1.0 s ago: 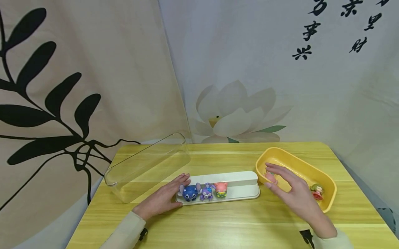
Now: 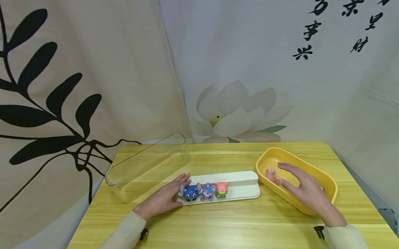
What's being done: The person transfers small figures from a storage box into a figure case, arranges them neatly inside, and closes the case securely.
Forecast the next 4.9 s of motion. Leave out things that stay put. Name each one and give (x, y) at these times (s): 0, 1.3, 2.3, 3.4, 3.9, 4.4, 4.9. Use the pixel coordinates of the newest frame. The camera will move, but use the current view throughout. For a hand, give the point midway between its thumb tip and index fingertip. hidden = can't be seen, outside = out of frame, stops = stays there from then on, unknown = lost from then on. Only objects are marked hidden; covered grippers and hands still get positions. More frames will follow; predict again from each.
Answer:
pink figure with white and green hat: (271, 175) (271, 176) (270, 177) (279, 171) (279, 171) (272, 175) (263, 177)
right hand: (274, 173) (267, 176) (266, 176) (277, 172) (277, 171) (269, 173) (260, 176)

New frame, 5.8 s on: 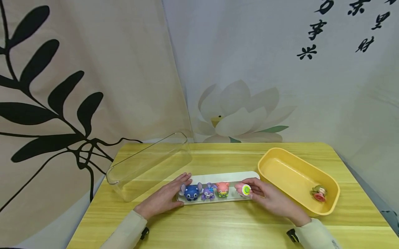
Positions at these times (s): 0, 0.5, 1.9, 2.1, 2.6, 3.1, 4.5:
right hand: (240, 188) (237, 189) (236, 189) (236, 189) (235, 187) (235, 185) (293, 171)

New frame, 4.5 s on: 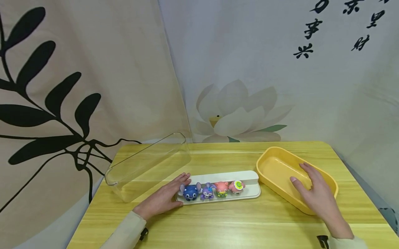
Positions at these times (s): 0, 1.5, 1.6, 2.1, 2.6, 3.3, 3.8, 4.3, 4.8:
olive-haired figure in pink dress: hidden (291, 182) (291, 182) (290, 185) (291, 184) (289, 184) (290, 183) (289, 179) (284, 177)
right hand: (292, 170) (279, 171) (280, 170) (290, 170) (287, 175) (283, 180) (282, 180) (282, 176) (276, 172)

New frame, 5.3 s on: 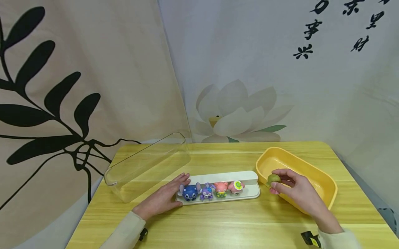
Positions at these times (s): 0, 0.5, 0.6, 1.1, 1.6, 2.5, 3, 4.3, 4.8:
olive-haired figure in pink dress: (274, 183) (264, 188) (262, 189) (256, 190) (254, 189) (251, 187) stops
right hand: (267, 177) (257, 184) (255, 185) (252, 188) (249, 187) (245, 187) (252, 181) (264, 173) (266, 174)

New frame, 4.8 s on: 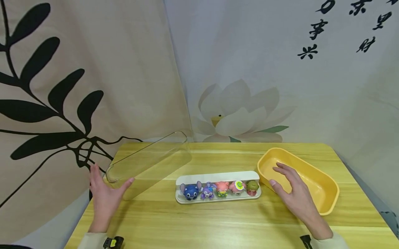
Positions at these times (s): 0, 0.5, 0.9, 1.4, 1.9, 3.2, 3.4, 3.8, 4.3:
clear plastic case cover: (150, 165) (151, 165) (152, 165) (164, 155) (186, 152) (223, 174) (222, 176) (220, 177) (219, 179)
left hand: (112, 171) (116, 172) (120, 172) (131, 162) (146, 158) (182, 172) stops
right hand: (268, 174) (264, 171) (262, 171) (260, 172) (260, 171) (260, 172) (259, 173) (255, 174) (252, 176)

